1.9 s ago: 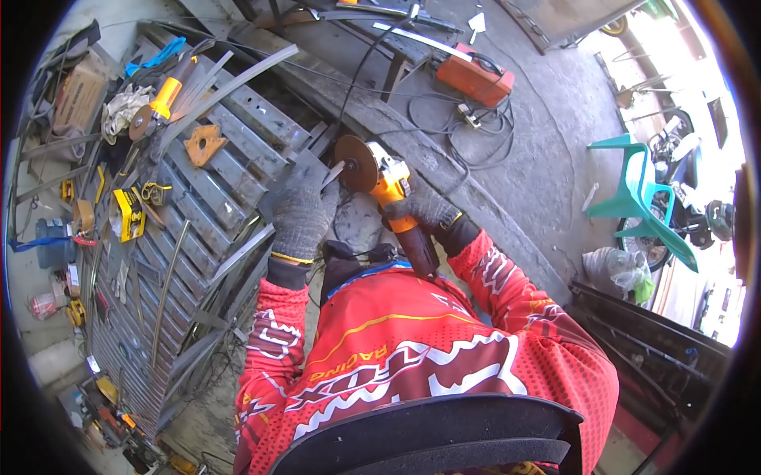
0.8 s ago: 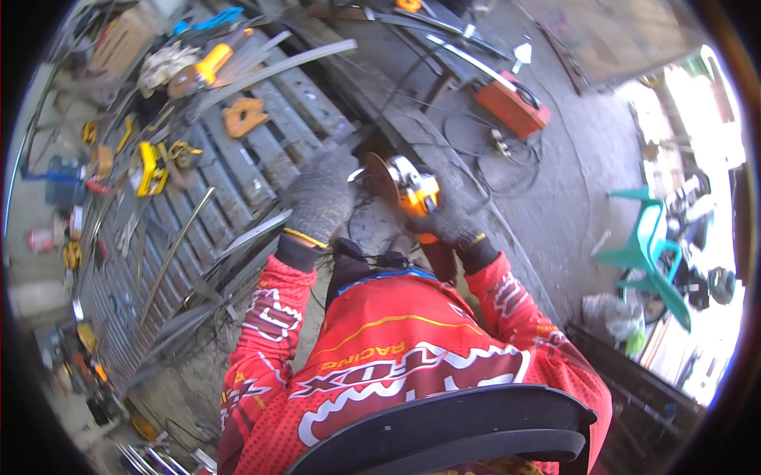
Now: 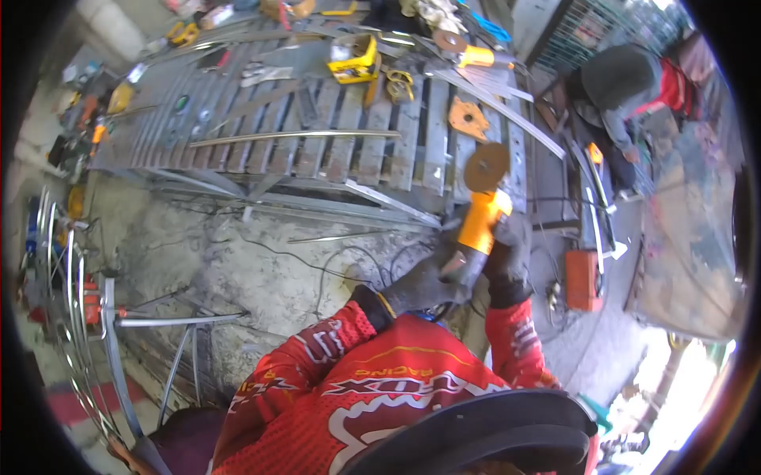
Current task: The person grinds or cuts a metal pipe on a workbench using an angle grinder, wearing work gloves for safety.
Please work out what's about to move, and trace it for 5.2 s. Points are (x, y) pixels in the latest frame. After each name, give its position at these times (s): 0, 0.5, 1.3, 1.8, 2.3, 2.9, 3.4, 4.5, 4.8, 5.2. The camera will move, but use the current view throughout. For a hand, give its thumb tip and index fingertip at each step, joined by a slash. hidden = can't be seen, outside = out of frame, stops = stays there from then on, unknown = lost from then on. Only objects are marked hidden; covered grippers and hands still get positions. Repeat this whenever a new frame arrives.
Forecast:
yellow angle grinder with grey rear handle: (479, 222) (434, 181) (457, 150) (463, 147) stops
short steel pipe piece: (453, 266) (393, 241) (357, 204) (370, 187) (400, 161) (408, 170) (398, 165) (385, 158) stops
left hand: (465, 293)/(462, 249) (395, 257)/(394, 235) (367, 205)/(372, 202) (384, 189)/(393, 186) (400, 148)/(410, 144) (362, 133)/(366, 123) (332, 144)/(335, 134) (346, 142)/(345, 136) (353, 147)/(354, 139) (357, 147)/(357, 140)
right hand: (500, 227)/(486, 200) (418, 189)/(430, 176) (455, 162)/(451, 140) (463, 155)/(466, 137) (427, 159)/(425, 150) (407, 186)/(413, 185) (400, 176)/(409, 178) (390, 166)/(390, 159) stops

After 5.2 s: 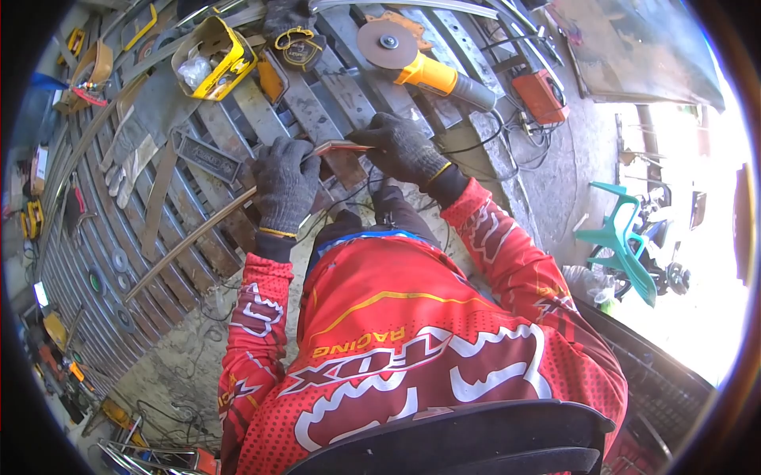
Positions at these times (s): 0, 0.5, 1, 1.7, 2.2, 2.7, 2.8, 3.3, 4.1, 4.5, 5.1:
long steel pipe: (226, 210) (226, 212) (227, 209) (226, 211) (226, 211) (225, 211) (225, 211) (224, 213) (225, 215) (211, 220) (208, 223)
left hand: (313, 157)/(306, 150) (330, 149)/(325, 141) (330, 149)/(330, 135) (327, 149)/(327, 138) (328, 150)/(326, 138) (328, 149)/(327, 139) (328, 149)/(327, 138) (326, 155)/(325, 136) (296, 150)/(306, 125) (265, 168)/(263, 155) (315, 159)/(306, 145)
right hand: (373, 150)/(353, 139) (368, 150)/(353, 141) (370, 148)/(352, 142) (369, 150)/(352, 142) (366, 151)/(352, 145) (367, 151)/(352, 142) (368, 151)/(354, 142) (376, 144)/(368, 125) (419, 128)/(411, 114) (407, 124)/(401, 116) (356, 156)/(351, 141)

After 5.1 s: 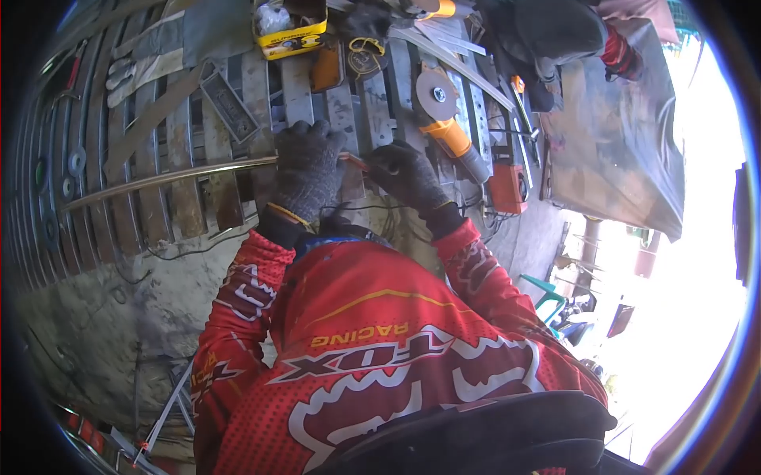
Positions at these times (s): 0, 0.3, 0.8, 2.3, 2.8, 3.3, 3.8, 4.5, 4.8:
short steel pipe piece: (357, 163) (357, 163) (355, 162) (354, 156) (361, 143) (358, 143) stops
long steel pipe: (202, 170) (207, 168) (209, 168) (209, 165) (196, 163) (320, 309) (398, 332) (392, 343) (393, 335)
left hand: (336, 161)/(337, 144) (339, 166)/(342, 147) (341, 165)/(343, 148) (331, 157)/(334, 137) (300, 146)/(293, 136) (381, 241)/(365, 236) (404, 331)/(394, 334) (391, 340)/(387, 339) (390, 332)/(390, 327)
right hand: (371, 176)/(372, 160) (370, 177)/(372, 162) (370, 175)/(372, 163) (373, 160)/(380, 151) (363, 157)/(368, 150) (367, 166)/(373, 155) (364, 162)/(369, 148) stops

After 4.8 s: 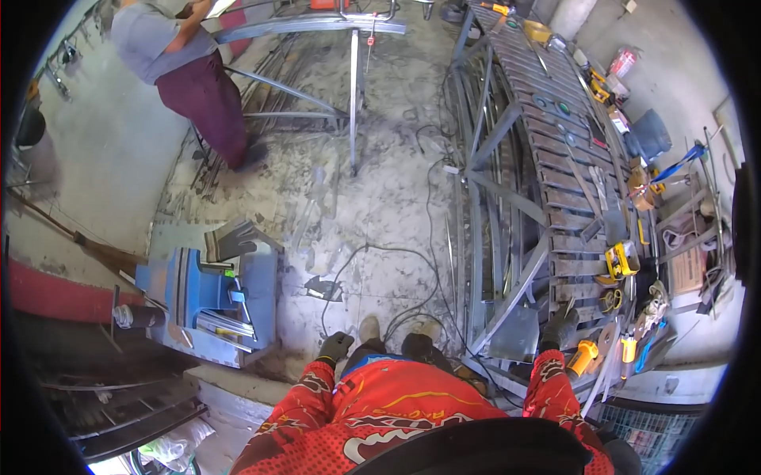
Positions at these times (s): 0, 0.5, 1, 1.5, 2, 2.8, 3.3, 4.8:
short steel pipe piece: (568, 308) (568, 309) (568, 305) (417, 306) (409, 319) (464, 300) (542, 228) (569, 220)
long steel pipe: (342, 341) (364, 322) (391, 297) (366, 307) (344, 287) (421, 274) (535, 214) (564, 220)
left hand: (354, 338)/(350, 341) (354, 344)/(349, 345) (393, 323)/(387, 320) (328, 269)/(337, 269) (380, 299)/(389, 305) (466, 297)/(463, 295) (397, 334)/(389, 335) (386, 347)/(381, 349)
right hand: (565, 305)/(567, 311) (564, 307)/(568, 313) (558, 301)/(559, 305) (414, 319)/(419, 324) (400, 333)/(404, 324) (458, 318)/(449, 310) (526, 234)/(525, 238) (557, 219)/(557, 224)

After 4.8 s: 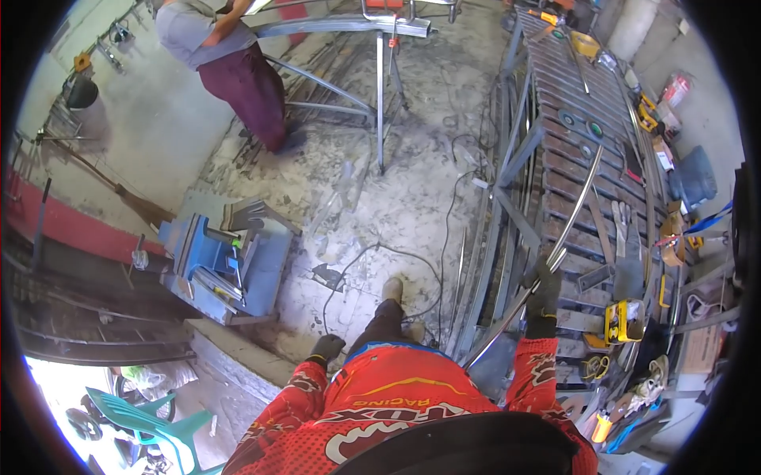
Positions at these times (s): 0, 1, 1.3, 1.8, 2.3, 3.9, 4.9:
short steel pipe piece: (556, 260) (570, 249) (573, 254) (572, 248) (572, 258) (568, 267) (553, 338)
long steel pipe: (551, 259) (561, 248) (561, 257) (562, 252) (568, 254) (560, 264) (543, 338)
left hand: (344, 341)/(342, 343) (344, 269)/(344, 273) (343, 226)/(345, 231) (334, 252)/(334, 257) (340, 240)/(339, 246) (350, 232)/(349, 236) (342, 306)/(341, 304)
right hand: (541, 256)/(541, 262) (550, 247)/(553, 246) (554, 250)/(554, 250) (555, 246)/(553, 252) (553, 255)/(554, 257) (541, 262)/(549, 262) (540, 333)/(538, 329)

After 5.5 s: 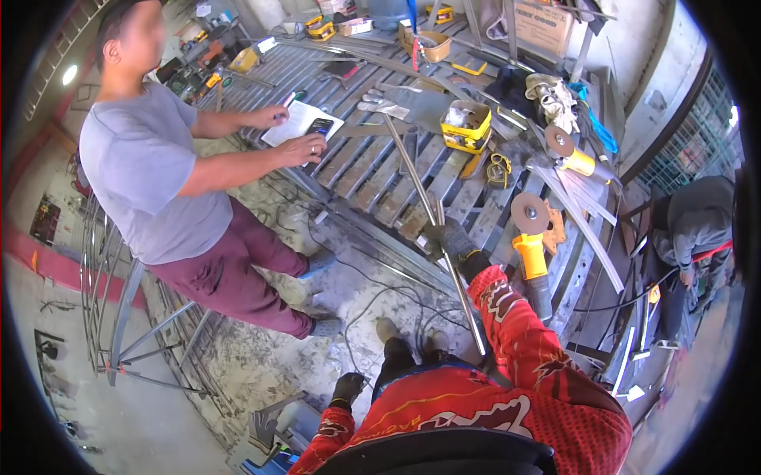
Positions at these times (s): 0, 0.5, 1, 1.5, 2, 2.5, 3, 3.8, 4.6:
short steel pipe piece: (440, 214) (441, 214) (440, 215) (436, 217) (431, 221) (430, 218) (429, 217) (438, 222) (401, 183)
long steel pipe: (436, 229) (438, 231) (438, 234) (436, 238) (436, 240) (425, 221) (425, 220) (432, 225) (403, 198)
left hand: (362, 375)/(364, 378) (361, 381)/(360, 381) (361, 383)/(361, 382) (372, 372)/(371, 372) (375, 302)/(375, 300) (449, 176)/(453, 165) (459, 187)/(467, 177) (396, 246)/(407, 236) (340, 184)/(349, 175)
right hand: (425, 231)/(427, 232) (425, 228)/(431, 241) (425, 229)/(427, 233) (422, 231)/(424, 232) (427, 245)/(425, 228) (419, 241)/(422, 236) (420, 243)/(423, 236) (418, 228)/(426, 229) (391, 198)/(400, 192)

